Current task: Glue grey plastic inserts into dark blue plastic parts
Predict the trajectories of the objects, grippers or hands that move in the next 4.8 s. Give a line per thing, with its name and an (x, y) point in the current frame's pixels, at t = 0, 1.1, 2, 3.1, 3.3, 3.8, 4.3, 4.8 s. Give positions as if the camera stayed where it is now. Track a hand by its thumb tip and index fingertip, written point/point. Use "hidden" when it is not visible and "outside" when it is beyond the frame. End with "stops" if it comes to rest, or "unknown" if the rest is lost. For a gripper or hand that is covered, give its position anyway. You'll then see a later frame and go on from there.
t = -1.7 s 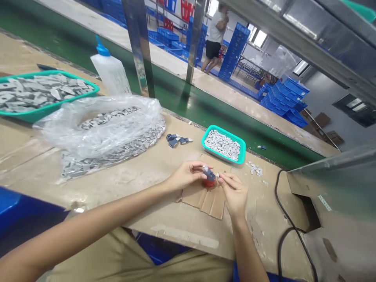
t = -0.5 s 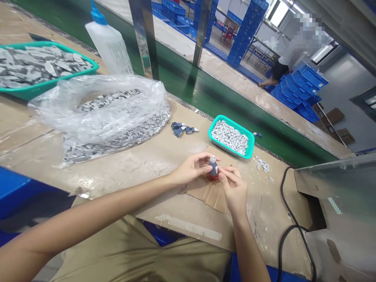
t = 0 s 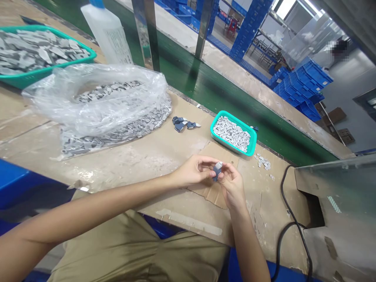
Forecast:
dark blue plastic part: (217, 171) (209, 152) hidden hidden hidden hidden hidden hidden
dark blue plastic part: hidden hidden hidden (219, 98) (216, 100) (212, 92) (218, 142) (208, 147)
small grey plastic insert: hidden hidden hidden (232, 164) (234, 163) (232, 162) (223, 169) (222, 170)
left hand: (220, 176)/(224, 168) (209, 153)/(217, 142) (183, 121)/(185, 114) (218, 137)/(218, 131) (211, 105)/(214, 99) (214, 96)/(212, 94) (219, 137)/(207, 145) (213, 145)/(213, 147)
right hand: (219, 173)/(218, 165) (244, 155)/(240, 154) (226, 129)/(226, 131) (232, 165)/(230, 163) (236, 164)/(234, 161) (235, 162)/(231, 162) (223, 169)/(224, 169) (223, 170)/(223, 171)

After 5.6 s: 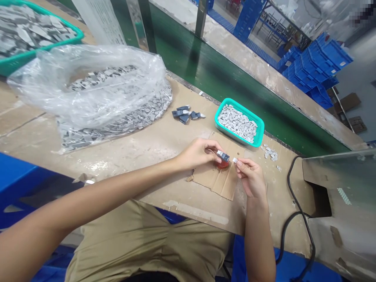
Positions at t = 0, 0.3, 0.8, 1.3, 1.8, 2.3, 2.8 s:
dark blue plastic part: (223, 156) (224, 160) (224, 163) (223, 161) (220, 160) (205, 121) hidden
left hand: (221, 161)/(224, 156) (221, 164)/(224, 161) (221, 162)/(225, 164) (221, 163)/(227, 163) (211, 160)/(223, 161) (210, 124)/(209, 121) (194, 110)/(199, 107)
right hand: (236, 162)/(236, 161) (232, 165)/(234, 162) (231, 166)/(232, 163) (227, 166)/(229, 158) (224, 164)/(221, 157) (242, 157)/(235, 154) (249, 141)/(246, 138)

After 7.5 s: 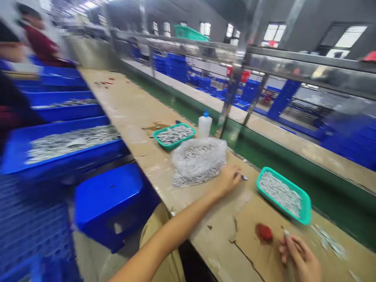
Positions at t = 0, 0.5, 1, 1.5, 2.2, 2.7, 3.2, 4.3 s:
left hand: (240, 174)/(241, 174) (243, 178)/(242, 173) (243, 182)/(243, 182) (236, 165)/(235, 164) (249, 189)/(251, 178) (245, 180)/(244, 174) (244, 180)/(240, 174) (245, 183)/(244, 176)
right hand: (286, 241)/(283, 241) (287, 235)/(284, 240) (287, 234)/(283, 239) stops

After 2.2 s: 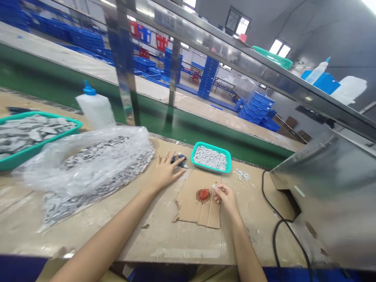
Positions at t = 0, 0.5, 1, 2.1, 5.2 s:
left hand: (183, 169)/(183, 159) (177, 163)/(176, 158) (176, 163)/(171, 159) (177, 166)/(176, 160) unknown

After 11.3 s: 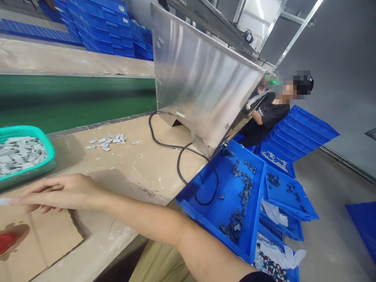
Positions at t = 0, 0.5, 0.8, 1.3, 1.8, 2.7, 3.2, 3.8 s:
small grey plastic insert: (5, 201) (4, 200) outside outside outside outside outside outside

